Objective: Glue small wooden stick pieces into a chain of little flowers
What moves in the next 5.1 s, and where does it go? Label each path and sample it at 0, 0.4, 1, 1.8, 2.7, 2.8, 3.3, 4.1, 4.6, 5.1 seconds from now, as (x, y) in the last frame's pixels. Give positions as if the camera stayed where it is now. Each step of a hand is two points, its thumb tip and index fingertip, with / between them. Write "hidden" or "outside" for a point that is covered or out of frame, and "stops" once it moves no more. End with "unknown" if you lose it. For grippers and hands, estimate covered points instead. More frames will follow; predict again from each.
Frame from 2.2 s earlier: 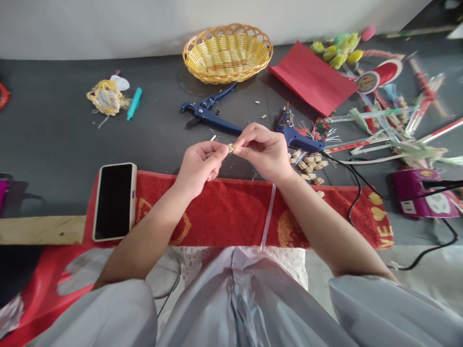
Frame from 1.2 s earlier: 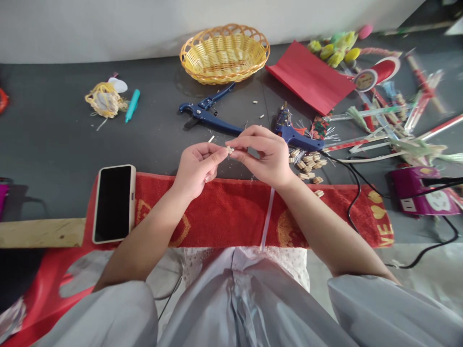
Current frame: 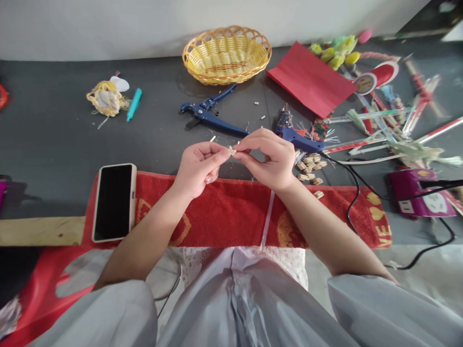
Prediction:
small glued bundle of wooden stick pieces: (232, 151) (232, 150) (232, 150) (236, 153) (235, 161) (236, 160) (233, 158) (231, 152) (232, 156) (232, 156)
left hand: (238, 153)/(225, 157) (237, 150)/(226, 157) (235, 151)/(230, 153) (237, 155)/(232, 155) (243, 167)/(232, 163) (242, 166)/(233, 161) (239, 165)/(230, 161) (240, 156)/(231, 154) (243, 160)/(229, 158) (243, 158)/(231, 158)

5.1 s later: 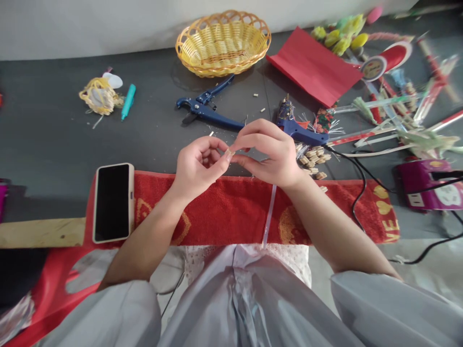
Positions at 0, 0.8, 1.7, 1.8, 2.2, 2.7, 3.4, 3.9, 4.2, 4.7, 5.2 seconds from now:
small glued bundle of wooden stick pieces: (229, 152) (229, 151) (223, 142) (226, 144) (234, 149) (236, 148) (247, 129) (243, 132) (239, 137) (207, 165) (207, 165)
left hand: (241, 155)/(228, 155) (237, 154)/(228, 153) (223, 142)/(223, 149) (226, 143)/(225, 151) (240, 149)/(231, 160) (234, 145)/(222, 152) (203, 124)/(192, 131) (213, 143)/(212, 136) (219, 146)/(219, 146) (211, 143)/(216, 129) (224, 161)/(233, 134)
right hand: (233, 156)/(231, 153) (238, 154)/(232, 153) (237, 146)/(245, 150) (236, 150)/(237, 144) (234, 154)/(232, 150) (235, 154)/(237, 149) (249, 135)/(245, 130) (248, 138)/(241, 132) (245, 143)/(237, 132) (246, 148)/(236, 147) (229, 152)/(231, 134)

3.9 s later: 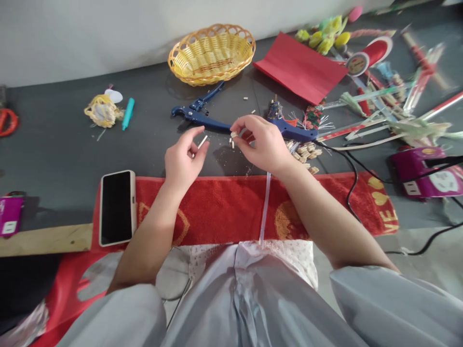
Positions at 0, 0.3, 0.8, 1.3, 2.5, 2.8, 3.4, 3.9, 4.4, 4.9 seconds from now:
small glued bundle of wooden stick pieces: (234, 134) (230, 139) (202, 167) (202, 167) (202, 167) (202, 167) (202, 167) (202, 167) (215, 157) (219, 152)
left hand: (207, 147)/(205, 141) (212, 149)/(212, 149) (204, 147)/(208, 134) (217, 163)/(224, 137) (223, 158)/(228, 156) (197, 143)/(199, 132) (208, 164)/(208, 161) (201, 170)/(205, 165) (211, 164)/(217, 149) (220, 159)/(216, 139)
right hand: (238, 140)/(232, 134) (235, 145)/(227, 135) (237, 149)/(227, 149) (220, 154)/(221, 137) (305, 75)/(283, 96) (309, 75)/(286, 94) (241, 137)/(232, 135) (240, 132)/(239, 137) (223, 154)/(229, 155) (219, 158)/(217, 151)

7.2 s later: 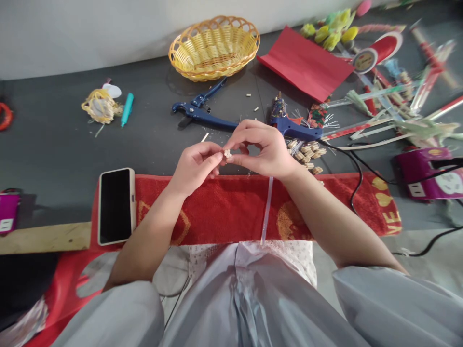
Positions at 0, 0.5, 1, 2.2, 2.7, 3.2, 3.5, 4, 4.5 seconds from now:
left hand: (226, 155)/(224, 158) (222, 154)/(221, 155) (221, 154)/(220, 157) (218, 154)/(219, 158) (215, 158)/(216, 161) (210, 154)/(214, 154) (215, 154)/(213, 160) (227, 154)/(225, 156) (229, 158)/(224, 159)
right hand: (224, 162)/(224, 152) (225, 155)/(225, 152) (226, 155)/(225, 153) (228, 153)/(224, 153) (228, 154)/(223, 155) (226, 154)/(223, 151) (225, 153)/(222, 148) (222, 157)/(223, 151) (221, 161)/(221, 157)

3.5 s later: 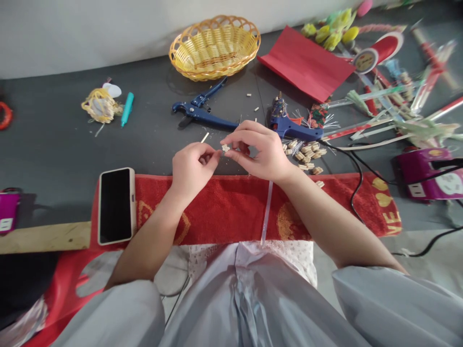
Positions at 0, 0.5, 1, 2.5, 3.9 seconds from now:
small glued bundle of wooden stick pieces: (226, 147) (225, 151) (223, 158) (219, 144) (199, 130)
blue hot glue gun: (284, 123) (284, 123) (284, 123) (281, 121) (260, 109)
left hand: (215, 154)/(213, 160) (227, 154)/(225, 156) (229, 158)/(224, 159) (223, 144)/(219, 150) (199, 127)/(204, 136)
right hand: (225, 153)/(222, 148) (222, 157)/(223, 151) (221, 161)/(222, 157) (287, 131)/(291, 118) (257, 123)/(253, 147)

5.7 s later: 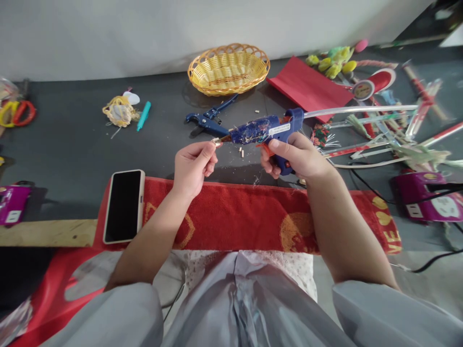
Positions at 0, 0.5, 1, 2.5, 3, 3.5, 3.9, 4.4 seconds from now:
blue hot glue gun: (274, 131) (276, 131) (276, 130) (278, 130) (279, 131) (295, 111) (285, 131) (291, 136)
left hand: (219, 142)/(217, 154) (219, 143)/(216, 154) (221, 143)/(217, 155) (223, 144)/(218, 156) (223, 144)/(219, 154) (217, 138)/(217, 147) (221, 141)/(220, 146) (224, 144)/(223, 147)
right hand: (268, 142)/(268, 161) (269, 141)/(269, 161) (269, 141)/(267, 159) (272, 140)/(271, 160) (272, 141)/(272, 160) (268, 136)/(272, 140) (288, 144)/(292, 131) (297, 147)/(303, 135)

